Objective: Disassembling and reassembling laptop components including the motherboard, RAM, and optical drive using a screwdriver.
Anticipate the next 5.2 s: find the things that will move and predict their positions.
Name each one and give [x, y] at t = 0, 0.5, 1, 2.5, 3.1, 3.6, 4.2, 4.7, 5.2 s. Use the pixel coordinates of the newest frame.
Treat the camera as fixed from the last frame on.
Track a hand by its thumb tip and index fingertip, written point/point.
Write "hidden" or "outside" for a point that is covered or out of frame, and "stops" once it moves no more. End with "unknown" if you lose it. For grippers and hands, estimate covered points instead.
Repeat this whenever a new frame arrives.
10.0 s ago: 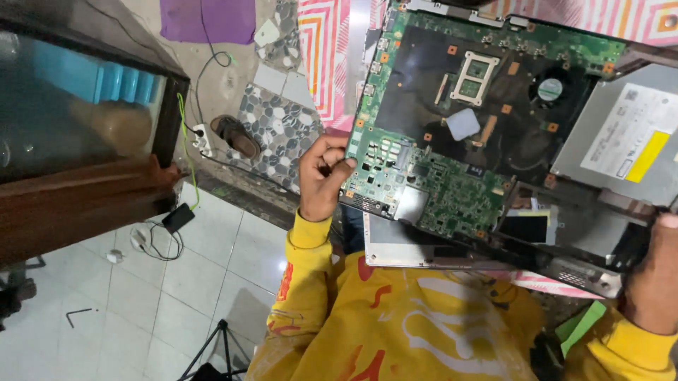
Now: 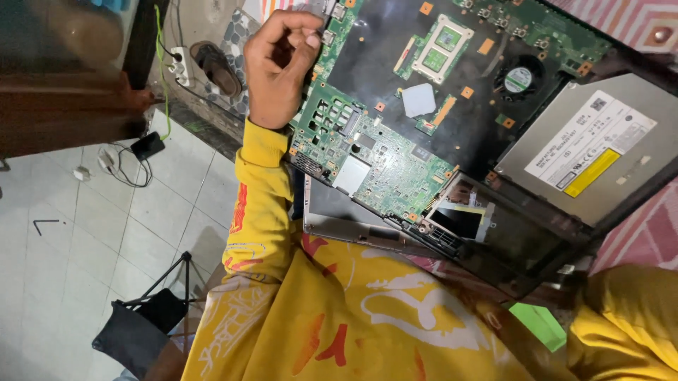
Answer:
open laptop base with green motherboard and optical drive: [461, 135] [457, 134] [450, 132] [471, 75] [466, 76] stops
left hand: [317, 40]/[320, 26] [313, 38]/[317, 27] [310, 39]/[314, 26] outside outside outside outside outside outside

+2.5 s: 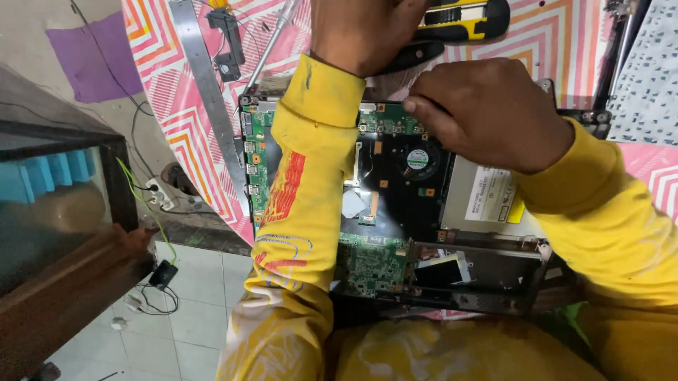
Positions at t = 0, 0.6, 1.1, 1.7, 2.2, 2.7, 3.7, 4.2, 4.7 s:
left hand: outside outside outside/[404, 10] outside/[404, 12] [428, 2]/[405, 10] outside/[405, 7] [430, 0]/[407, 7] [429, 3]/[405, 7] [426, 0]/[397, 14]
right hand: [419, 103]/[424, 101] [407, 115]/[420, 100] [403, 115]/[412, 101] [401, 115]/[408, 99] [397, 115]/[409, 105] [398, 112]/[407, 104] [398, 113]/[407, 103] [398, 114]/[409, 104] [398, 115]/[404, 97]

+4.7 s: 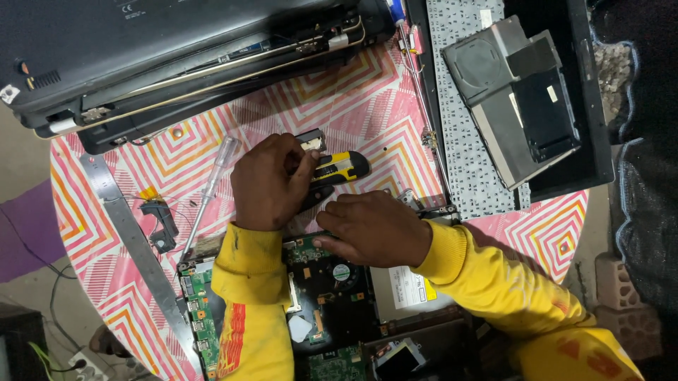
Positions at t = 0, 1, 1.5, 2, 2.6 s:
open laptop base with green motherboard and optical drive: [336, 324] [336, 324] [336, 324] [334, 327] [350, 323]
left hand: [314, 158]/[297, 167] [314, 156]/[297, 170] [309, 154]/[297, 158] [311, 153]/[303, 155] [298, 135]/[289, 151]
right hand: [317, 240]/[319, 221] [318, 240]/[319, 220] [327, 236]/[335, 222] [331, 219]/[348, 214] [327, 226]/[341, 215]

